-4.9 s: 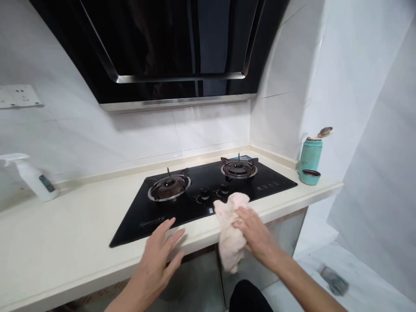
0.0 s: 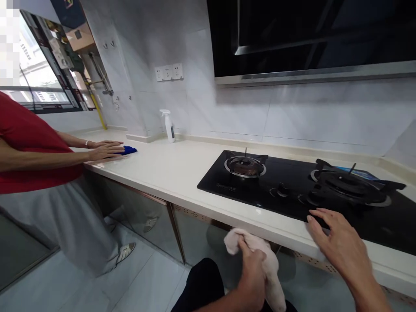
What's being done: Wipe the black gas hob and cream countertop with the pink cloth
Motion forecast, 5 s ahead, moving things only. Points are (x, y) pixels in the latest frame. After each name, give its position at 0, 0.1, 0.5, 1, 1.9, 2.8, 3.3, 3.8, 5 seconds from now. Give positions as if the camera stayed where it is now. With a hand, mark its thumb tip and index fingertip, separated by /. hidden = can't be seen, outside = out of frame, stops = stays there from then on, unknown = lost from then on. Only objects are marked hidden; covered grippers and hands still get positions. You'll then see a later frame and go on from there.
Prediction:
pink cloth: hidden hidden (257, 252) (255, 245) (337, 271) (286, 254) hidden hidden (380, 237)
right hand: (313, 218)/(313, 214) (332, 232)/(328, 229) (270, 285)/(263, 273) (266, 268)/(269, 256) (373, 290)/(374, 277) (300, 256)/(298, 249) unknown

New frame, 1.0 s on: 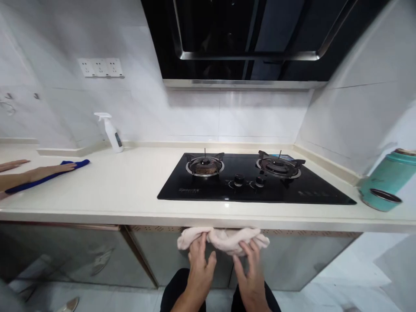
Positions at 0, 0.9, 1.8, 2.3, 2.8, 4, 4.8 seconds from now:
pink cloth: (224, 239) (282, 234) (248, 236) hidden hidden (299, 200) (246, 221)
left hand: (211, 250)/(205, 232) (265, 252)/(268, 236) unknown
right hand: (235, 256)/(236, 245) (301, 238)/(301, 229) (258, 234)/(256, 228) unknown

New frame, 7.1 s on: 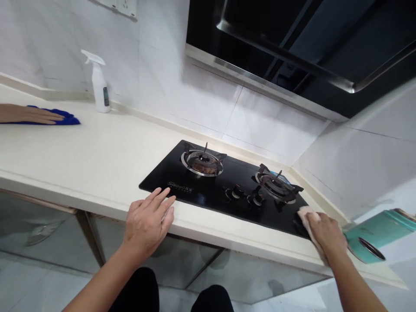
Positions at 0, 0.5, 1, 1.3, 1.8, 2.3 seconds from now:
pink cloth: (285, 222) (273, 216) (244, 218) (243, 213) (187, 207) (216, 190)

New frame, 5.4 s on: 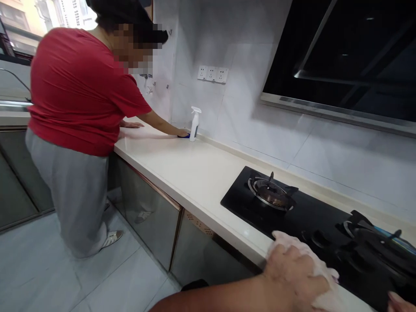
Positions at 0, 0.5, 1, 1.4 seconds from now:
pink cloth: (302, 263) (202, 194) (253, 226) (352, 295)
left hand: outside/(320, 283) (206, 193)/(204, 186) (268, 239)/(258, 227) outside

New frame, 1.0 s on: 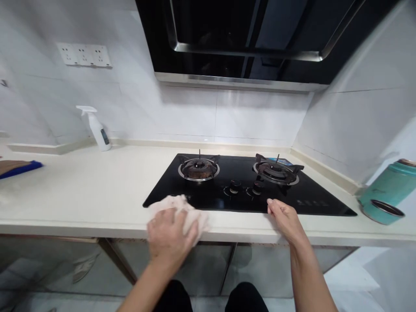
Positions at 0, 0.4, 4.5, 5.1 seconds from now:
pink cloth: (179, 216) (254, 220) (236, 224) (233, 223)
left hand: (192, 220)/(186, 213) (281, 244)/(269, 224) (198, 230)/(203, 224) (219, 234)/(218, 207)
right hand: (267, 199)/(272, 216) (268, 199)/(272, 214) (235, 208)/(238, 210) (229, 203)/(231, 206)

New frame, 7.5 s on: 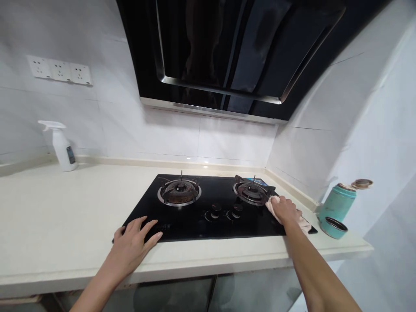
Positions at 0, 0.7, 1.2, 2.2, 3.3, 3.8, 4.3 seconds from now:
pink cloth: (285, 213) (249, 240) (187, 257) (276, 232) (230, 202) (224, 195) (217, 184)
right hand: (276, 198)/(279, 200) (238, 234)/(240, 228) (178, 256)/(178, 246) (270, 223)/(274, 219) (229, 196)/(228, 196) (220, 186)/(223, 187) (213, 178)/(217, 177)

